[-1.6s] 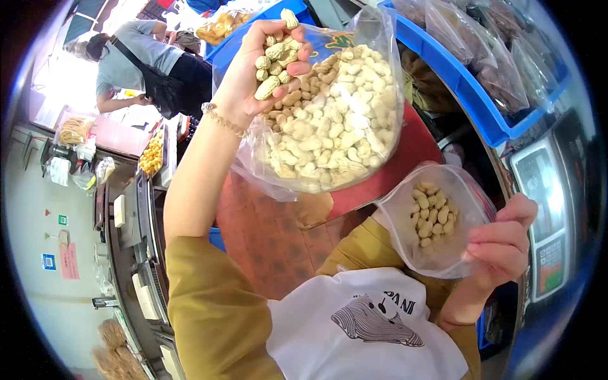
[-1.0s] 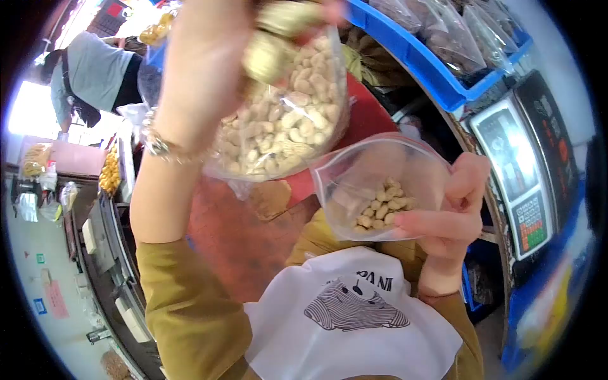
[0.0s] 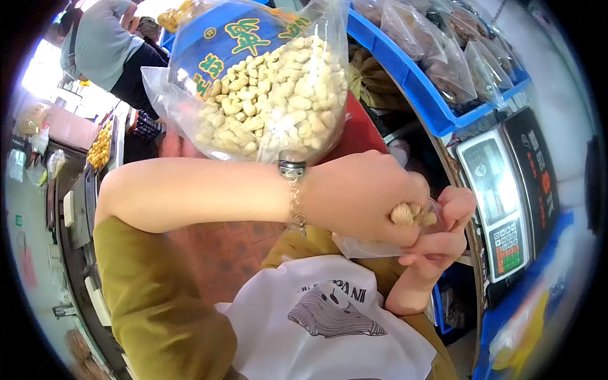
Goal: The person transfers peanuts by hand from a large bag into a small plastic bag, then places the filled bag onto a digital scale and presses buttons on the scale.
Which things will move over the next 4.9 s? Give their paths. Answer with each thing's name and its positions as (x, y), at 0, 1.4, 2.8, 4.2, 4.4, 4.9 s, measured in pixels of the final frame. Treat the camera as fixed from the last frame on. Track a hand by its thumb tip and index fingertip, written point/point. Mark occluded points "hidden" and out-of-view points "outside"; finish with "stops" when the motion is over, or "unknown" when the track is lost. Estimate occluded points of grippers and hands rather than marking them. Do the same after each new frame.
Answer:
small clear zip bag: (380, 245) (380, 196) (386, 196) (425, 226) (394, 239) (413, 223)
left hand: (403, 228)/(398, 216) (331, 135)/(337, 91) (274, 116)/(283, 82) (394, 232)/(413, 210) (397, 238)/(412, 214) (414, 212)/(407, 189)
right hand: (389, 277)/(407, 249) (422, 219)/(439, 194) (424, 199)/(442, 195) (441, 286)/(433, 224) (394, 297)/(410, 235) (421, 244)/(438, 219)

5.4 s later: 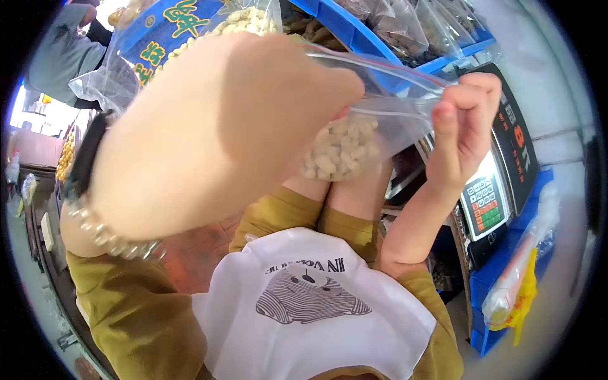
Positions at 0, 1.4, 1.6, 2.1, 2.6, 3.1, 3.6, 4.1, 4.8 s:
small clear zip bag: (366, 123) (335, 117) (338, 117) (343, 117) (343, 123) (338, 122) (338, 122) (346, 130) (340, 136)
handful of peanuts: hidden hidden hidden hidden hidden outside (321, 87) outside (326, 0)
left hand: (311, 115)/(308, 95) (194, 77)/(199, 56) (233, 93)/(266, 45) (242, 81)/(260, 54) (241, 48)/(245, 35) outside outside outside outside
right hand: (423, 101)/(433, 101) (325, 179)/(354, 118) (324, 177)/(353, 115) (325, 175)/(354, 122) (323, 176)/(354, 123) (318, 173)/(352, 114) (322, 178)/(354, 116) (339, 173)/(402, 113) (365, 141)/(377, 119)

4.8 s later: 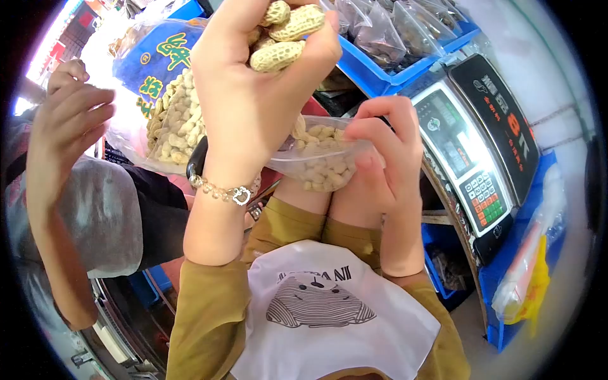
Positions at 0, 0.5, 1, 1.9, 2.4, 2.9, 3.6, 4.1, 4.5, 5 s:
small clear zip bag: (318, 154) (327, 158) (351, 164) (333, 157) (349, 157) (305, 140) (307, 139) (307, 141) (307, 140) (301, 141)
handful of peanuts: (282, 36) (337, 66) (344, 148) hidden hidden hidden hidden hidden hidden hidden
left hand: (328, 23)/(307, 14) (365, 54)/(353, 45) (350, 143)/(356, 124) (340, 135)/(344, 117) (351, 140)/(351, 120) (127, 70)/(138, 47) (258, 111)/(262, 66) (260, 107)/(265, 77) (267, 111)/(267, 79) (268, 99)/(268, 77)
right hand: (340, 156)/(352, 133) (341, 171)/(346, 116) (353, 177)/(357, 107) (383, 146)/(380, 128) (383, 155)/(389, 141) (371, 138)/(380, 132) (372, 136)/(379, 134) (368, 138)/(375, 135) (362, 139)/(372, 135) (354, 141)/(364, 136)

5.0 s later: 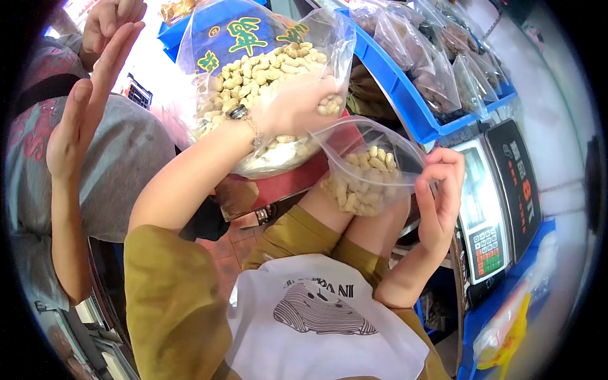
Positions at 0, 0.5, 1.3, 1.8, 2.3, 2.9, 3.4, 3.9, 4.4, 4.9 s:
small clear zip bag: (368, 168) (369, 169) (365, 167) (368, 174) (385, 191) (392, 204) (395, 200) (392, 205) (392, 204) (390, 196)
handful of peanuts: (329, 104) (325, 91) (255, 40) (338, 71) (407, 132) (394, 172) (397, 168) (399, 169) (397, 173) hidden
left hand: (336, 116)/(340, 95) (335, 98)/(337, 85) (254, 7)/outside (343, 26)/(381, 10) (427, 142)/(441, 131) (404, 174)/(427, 172) (403, 177)/(423, 170) (404, 178)/(420, 175) (400, 183)/(422, 177) (400, 184)/(419, 170)
right hand: (415, 181)/(422, 179) (415, 183)/(421, 181) (406, 185)/(413, 182) (402, 188)/(412, 183) (401, 197)/(413, 187) (408, 190)/(418, 180) (404, 200)/(416, 189) (408, 194)/(419, 185) (407, 192)/(419, 185) (413, 191)/(423, 182)

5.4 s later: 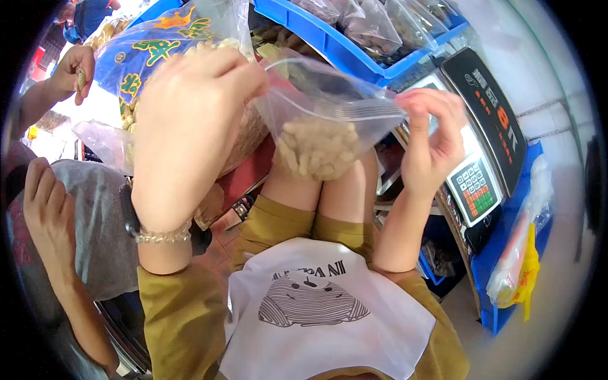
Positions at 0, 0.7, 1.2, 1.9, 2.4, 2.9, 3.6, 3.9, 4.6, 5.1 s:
small clear zip bag: (323, 119) (344, 103) (327, 123) (329, 131) (302, 136) (328, 163) (349, 124) (333, 142) (316, 134) (309, 121)
handful of peanuts: hidden hidden hidden hidden hidden hidden outside (360, 67) (315, 136) hidden
left hand: (238, 96)/(245, 82) (296, 109)/(308, 91) (307, 126)/(313, 117) (306, 140)/(310, 135) (314, 179)/(323, 171) (318, 200)/(315, 197) (324, 131)/(317, 133) (312, 135)/(310, 127) (288, 142)/(278, 140) (269, 130)/(263, 127)
right hand: (405, 99)/(407, 100) (396, 98)/(394, 94) (168, 24)/(170, 22) (195, 148)/(156, 105) (193, 135)/(153, 112) (186, 121)/(164, 109) outside (319, 104)/(315, 98) (323, 170)/(290, 121) (359, 169)/(313, 97)

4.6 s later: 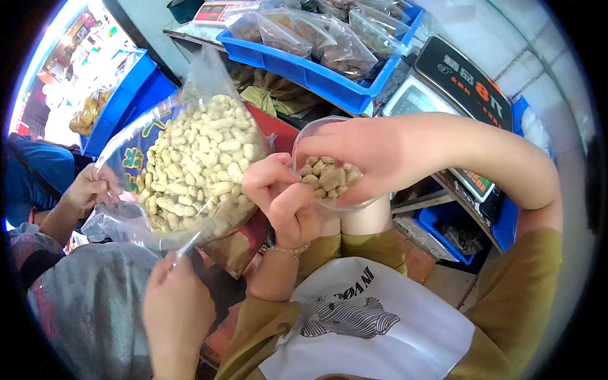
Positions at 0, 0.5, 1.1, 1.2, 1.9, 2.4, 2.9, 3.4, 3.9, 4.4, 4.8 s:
small clear zip bag: (334, 176) (328, 168) (338, 180) (344, 182) (339, 190) (348, 189) (356, 198) (379, 209) (364, 199) (356, 196) (347, 198)
left hand: (314, 189)/(303, 188) (297, 184)/(291, 183) (316, 192)/(311, 187) (325, 194)/(319, 187) (336, 204)/(328, 198) (340, 202)/(336, 196) (285, 189)/(283, 172) (323, 170)/(325, 155) (247, 202)/(241, 191) (166, 256)/(155, 256) (130, 267)/(123, 267)
right hand: (345, 201)/(306, 167) (376, 194)/(323, 145) (245, 142)/(255, 120) (203, 146)/(243, 124) (184, 115)/(198, 98) (167, 164)/(166, 160) (196, 219)/(141, 185) (184, 215)/(151, 184) (189, 185)/(171, 165) (189, 175)/(179, 159) (178, 180)/(168, 161)

